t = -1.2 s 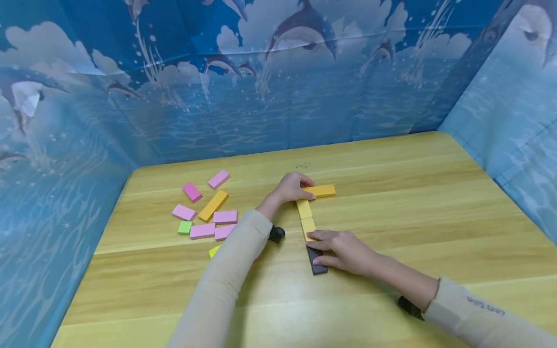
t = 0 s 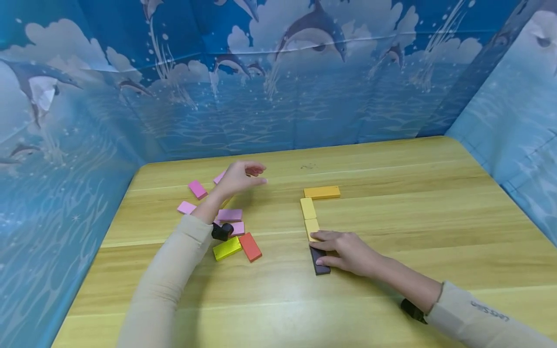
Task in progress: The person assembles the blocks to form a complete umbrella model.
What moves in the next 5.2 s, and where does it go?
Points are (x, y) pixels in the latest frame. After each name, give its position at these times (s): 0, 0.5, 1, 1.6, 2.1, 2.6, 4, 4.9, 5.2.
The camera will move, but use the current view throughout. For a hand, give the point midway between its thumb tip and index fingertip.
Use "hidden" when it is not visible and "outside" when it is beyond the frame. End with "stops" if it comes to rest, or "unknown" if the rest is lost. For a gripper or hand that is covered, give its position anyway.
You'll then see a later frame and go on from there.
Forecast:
long orange block: (219, 202) (219, 202) (219, 202) (218, 202) (219, 202) (218, 202) (222, 200) (236, 191) (248, 188)
left hand: (275, 175) (238, 185) (233, 196) (228, 200) (226, 204) (225, 207) (226, 205) (241, 195) (253, 192)

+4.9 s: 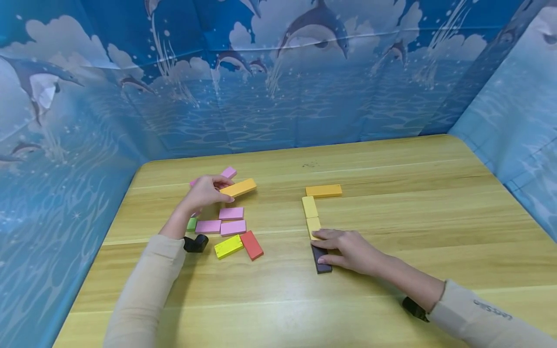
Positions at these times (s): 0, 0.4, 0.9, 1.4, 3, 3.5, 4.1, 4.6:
long orange block: (238, 189) (250, 186) (267, 186) (278, 189) (289, 195) stops
left hand: (242, 193) (254, 190) (271, 189) (282, 191) (292, 196) (292, 196) (292, 194) (285, 192)

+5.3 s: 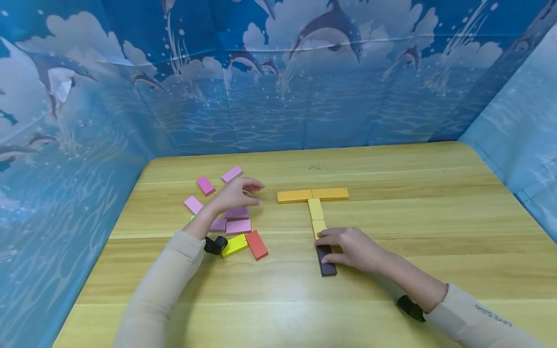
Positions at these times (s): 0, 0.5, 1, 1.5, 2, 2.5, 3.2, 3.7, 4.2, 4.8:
left hand: (271, 195) (261, 201) (285, 203) (291, 204) (272, 204) (233, 205) (200, 200) (200, 203) stops
right hand: (327, 253) (326, 246) (330, 231) (325, 216) (318, 207) stops

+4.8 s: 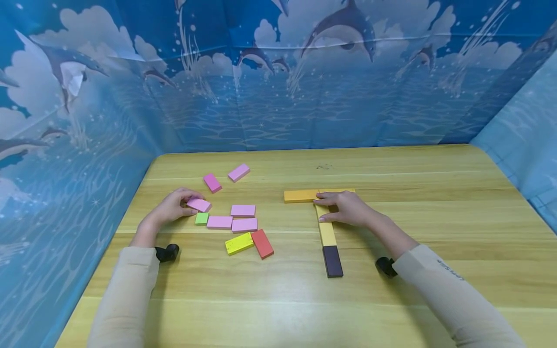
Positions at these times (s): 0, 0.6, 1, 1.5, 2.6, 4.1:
light pink block: (198, 204) (198, 206) (196, 203) (201, 197) (239, 188) (270, 193)
left hand: (208, 205) (208, 206) (204, 204) (208, 196) (247, 187) (279, 191)

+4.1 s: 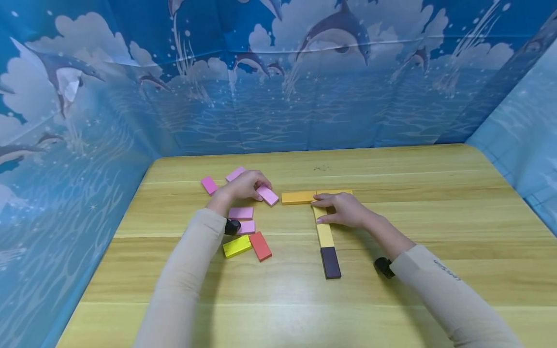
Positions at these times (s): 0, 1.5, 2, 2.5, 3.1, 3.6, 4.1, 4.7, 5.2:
light pink block: (236, 174) (236, 174) (236, 174) (236, 174) (236, 174) (237, 175) (237, 176) (240, 176) (248, 174)
left hand: (276, 194) (284, 190) (284, 189) (275, 183) (244, 173) (242, 176) (244, 178) (248, 178) (256, 177)

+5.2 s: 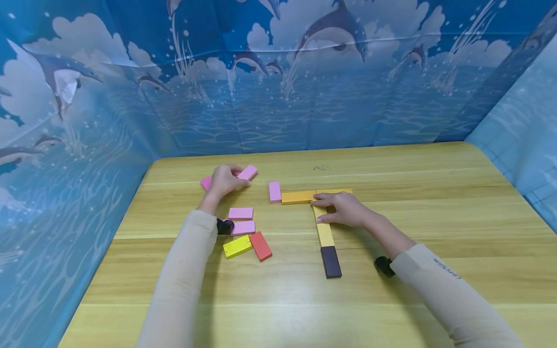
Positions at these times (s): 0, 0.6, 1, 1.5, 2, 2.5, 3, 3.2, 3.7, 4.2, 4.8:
light pink block: (247, 174) (262, 171) (272, 171) (279, 169) (279, 171) stops
left hand: (255, 177) (270, 174) (279, 174) (287, 174) (288, 174) (285, 175) (285, 177) (284, 177) (285, 177) (282, 175) (270, 169)

